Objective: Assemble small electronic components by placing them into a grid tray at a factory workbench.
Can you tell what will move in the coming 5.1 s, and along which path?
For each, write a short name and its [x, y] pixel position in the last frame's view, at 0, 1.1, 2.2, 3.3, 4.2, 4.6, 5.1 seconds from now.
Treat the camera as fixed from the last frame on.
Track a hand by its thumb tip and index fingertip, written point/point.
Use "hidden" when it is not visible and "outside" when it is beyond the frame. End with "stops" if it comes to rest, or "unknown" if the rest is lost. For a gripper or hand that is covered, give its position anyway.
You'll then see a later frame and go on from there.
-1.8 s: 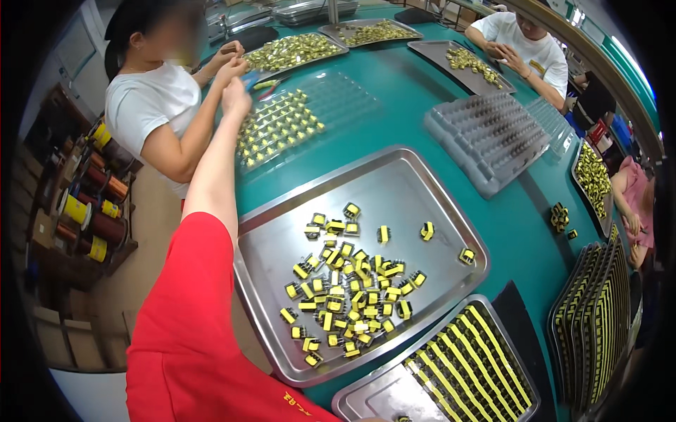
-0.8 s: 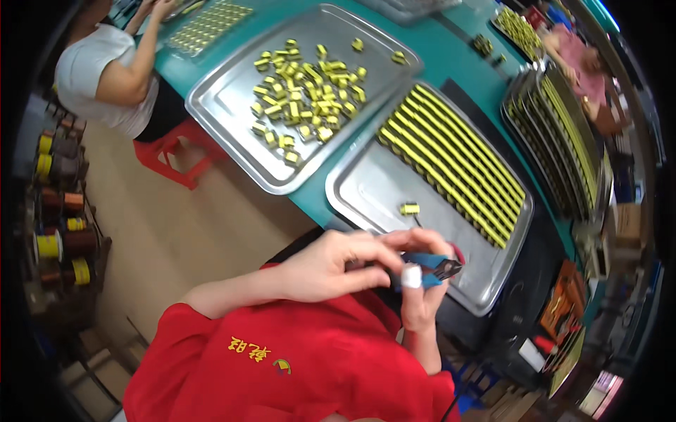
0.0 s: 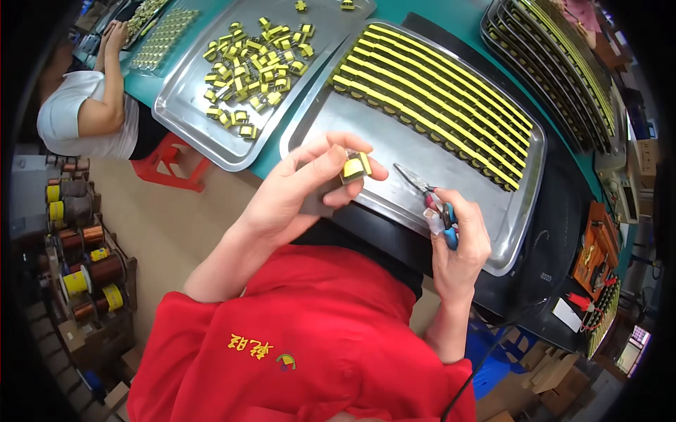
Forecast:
blue-handled wire cutters: [446, 222] [419, 213] [419, 264] [397, 239] [387, 235] [399, 234] [397, 231]
small yellow and black transformer: [355, 167] [341, 193] [362, 207] [361, 212] [360, 210] [370, 212] [370, 214]
small flat metal plate: [320, 203] [316, 234] [328, 238] [320, 223] [324, 220] [329, 234] [334, 249]
left hand: [343, 155]/[364, 149] [325, 188]/[358, 170] [345, 185]/[374, 178] [363, 233]/[364, 197] [361, 217]/[375, 192] [365, 209]/[388, 202] [362, 204]/[382, 204]
right hand: [431, 224]/[441, 194] [403, 217]/[419, 206] [403, 253]/[400, 227] [409, 242]/[405, 203] [402, 237]/[401, 204] stops

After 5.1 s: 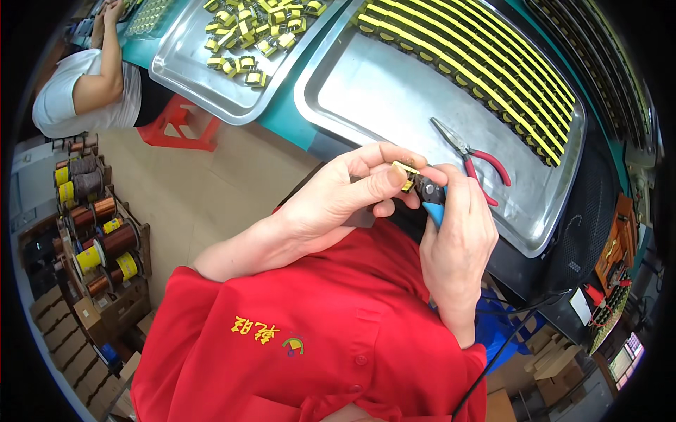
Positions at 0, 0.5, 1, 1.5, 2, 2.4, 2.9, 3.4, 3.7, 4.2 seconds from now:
blue-handled wire cutters: [432, 198] [436, 208] [429, 209] [424, 210] [412, 210] stops
small yellow and black transformer: [406, 176] [394, 179] [391, 182] [390, 182] [383, 181] [387, 183] [382, 180] [383, 181] [383, 182] [389, 182]
small flat metal plate: [360, 216] [344, 189] [340, 190] [340, 189] [339, 188] [342, 188] [335, 187] [336, 187] [337, 187] [342, 187]
left hand: [398, 165]/[418, 165] [406, 203]/[411, 162] [402, 204]/[409, 165] [396, 205]/[402, 164] [394, 208]/[395, 162] [399, 210]/[400, 164] [391, 208]/[387, 162] unknown

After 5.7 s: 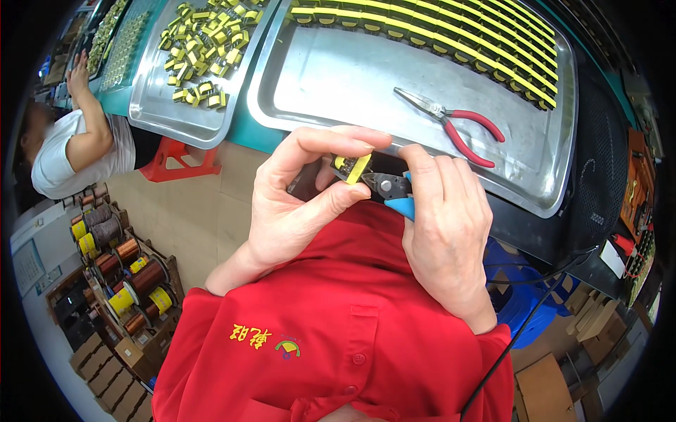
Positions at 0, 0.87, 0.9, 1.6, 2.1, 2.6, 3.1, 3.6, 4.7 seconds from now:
blue-handled wire cutters: [395, 192] [395, 192] [395, 192] [444, 182] [444, 179] [433, 178] [430, 179] [427, 178] outside
small yellow and black transformer: [352, 168] [353, 168] [353, 168] [343, 147] [340, 147] [341, 152] [352, 163] [338, 154] [330, 190]
small flat metal plate: [303, 183] [305, 183] [305, 182] [320, 201] [311, 197] [298, 175] [305, 179] [296, 170] [292, 194]
left hand: [364, 195]/[358, 148] [363, 193]/[363, 149] [363, 193]/[362, 148] [316, 137]/[360, 120] [321, 147]/[357, 121] [329, 155]/[361, 133] [367, 190]/[353, 146] [340, 175]/[344, 125] [328, 200]/[341, 168]
right hand: [423, 192]/[410, 151] [418, 190]/[410, 150] [418, 190]/[409, 150] [444, 188]/[438, 141] [447, 185]/[434, 141] [439, 187]/[430, 144] [438, 187]/[429, 143] [440, 186]/[428, 146] [311, 10]/outside

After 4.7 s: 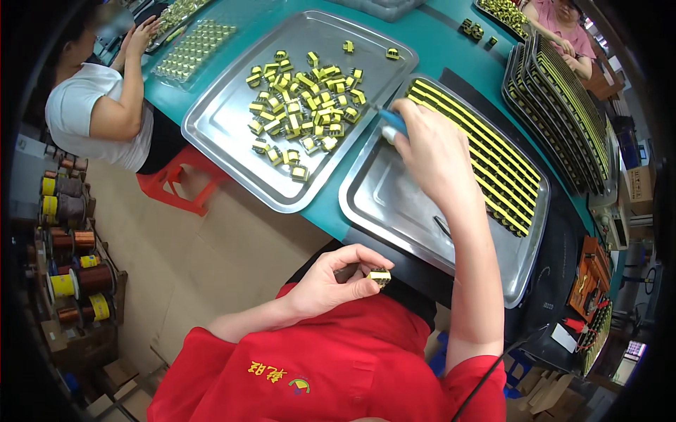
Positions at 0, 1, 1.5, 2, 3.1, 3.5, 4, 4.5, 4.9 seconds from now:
blue-handled wire cutters: [393, 120] [217, 135] [219, 127] stops
small yellow and black transformer: [379, 277] [375, 282] [378, 238] [423, 272] [413, 274] [401, 277] [386, 278] [385, 271] [376, 269]
small flat metal plate: [346, 274] [342, 280] [336, 237] [381, 262] [392, 271] [393, 267] [384, 272] [382, 266] [374, 266]
left hand: [379, 285]/[389, 264] [369, 289]/[384, 267] [371, 246]/[381, 227] [416, 282]/[425, 255] [367, 199]/[428, 195] [361, 225]/[428, 195] [317, 227]/[411, 180] [309, 230]/[401, 170] [315, 235]/[388, 169]
right hand: [398, 135]/[400, 112] [214, 112]/[220, 89] [403, 250]/[395, 227] [433, 286]/[421, 254] [411, 286]/[418, 264] [410, 288]/[410, 267] [400, 281]/[398, 266] [396, 276]/[395, 260] [391, 273]/[385, 256]

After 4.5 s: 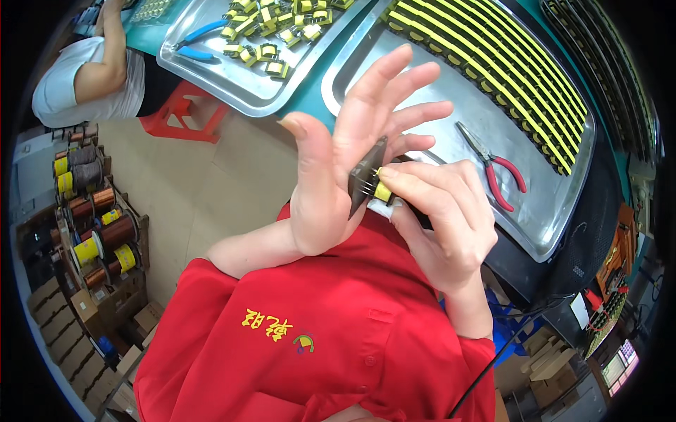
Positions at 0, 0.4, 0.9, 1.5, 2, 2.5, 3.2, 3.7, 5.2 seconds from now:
red-handled needle-nose pliers: [490, 161] [490, 161] [490, 161] [490, 161] [490, 161] [490, 161] [490, 161] [490, 161] [505, 163]
small yellow and black transformer: [382, 187] [370, 183] [358, 173] [356, 167] [394, 191] [468, 220] [433, 177] [392, 150] [385, 31]
small flat metal plate: [365, 176] [353, 175] [341, 166] [344, 157] [355, 162] [370, 168] [375, 173] [353, 159] hidden
left hand: [238, 122]/[400, 46] [238, 126]/[380, 44] [278, 81]/[380, 63] [301, 78]/[385, 61] [390, 153]/[426, 145] [395, 179]/[408, 96] [433, 207]/[431, 166] [390, 163]/[404, 122] [276, 81]/[270, 54]
right hand: [400, 195]/[394, 171] [393, 191]/[378, 163] [384, 180]/[373, 155] [376, 180]/[367, 156] [405, 194]/[408, 166] [479, 242]/[457, 180] [464, 184]/[403, 170] [420, 186]/[413, 166] [508, 192]/[520, 161]

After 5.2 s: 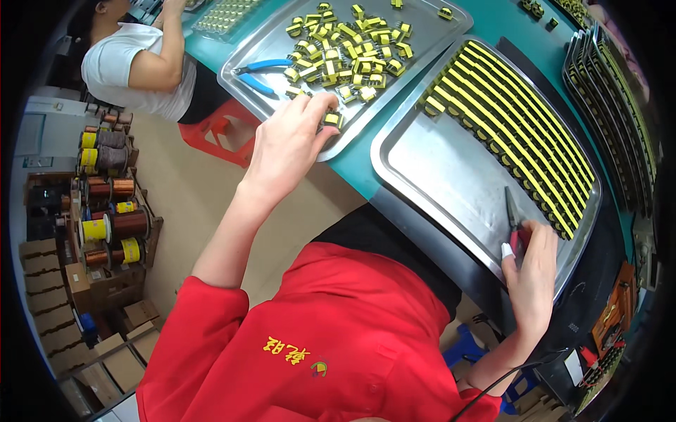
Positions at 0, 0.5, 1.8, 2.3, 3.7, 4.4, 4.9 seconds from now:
red-handled needle-nose pliers: [517, 230] [541, 251] [462, 255] [453, 262] hidden [495, 277] [476, 281]
small yellow and black transformer: hidden [348, 129] [427, 231] [426, 245] [437, 245] [461, 293] [436, 263]
small flat metal plate: hidden hidden hidden hidden hidden [417, 272] [412, 239]
left hand: [332, 130]/[332, 104] [338, 134]/[342, 113] [424, 214]/[442, 224] [429, 233]/[447, 241] [428, 250]/[450, 234] [442, 299]/[475, 290] [385, 163]/[468, 179]
right hand: [516, 256]/[529, 229] [521, 245]/[531, 236] [473, 262]/[473, 235] [456, 257]/[461, 235] [468, 266]/[462, 235] [457, 298]/[464, 264] [425, 277]/[450, 258]

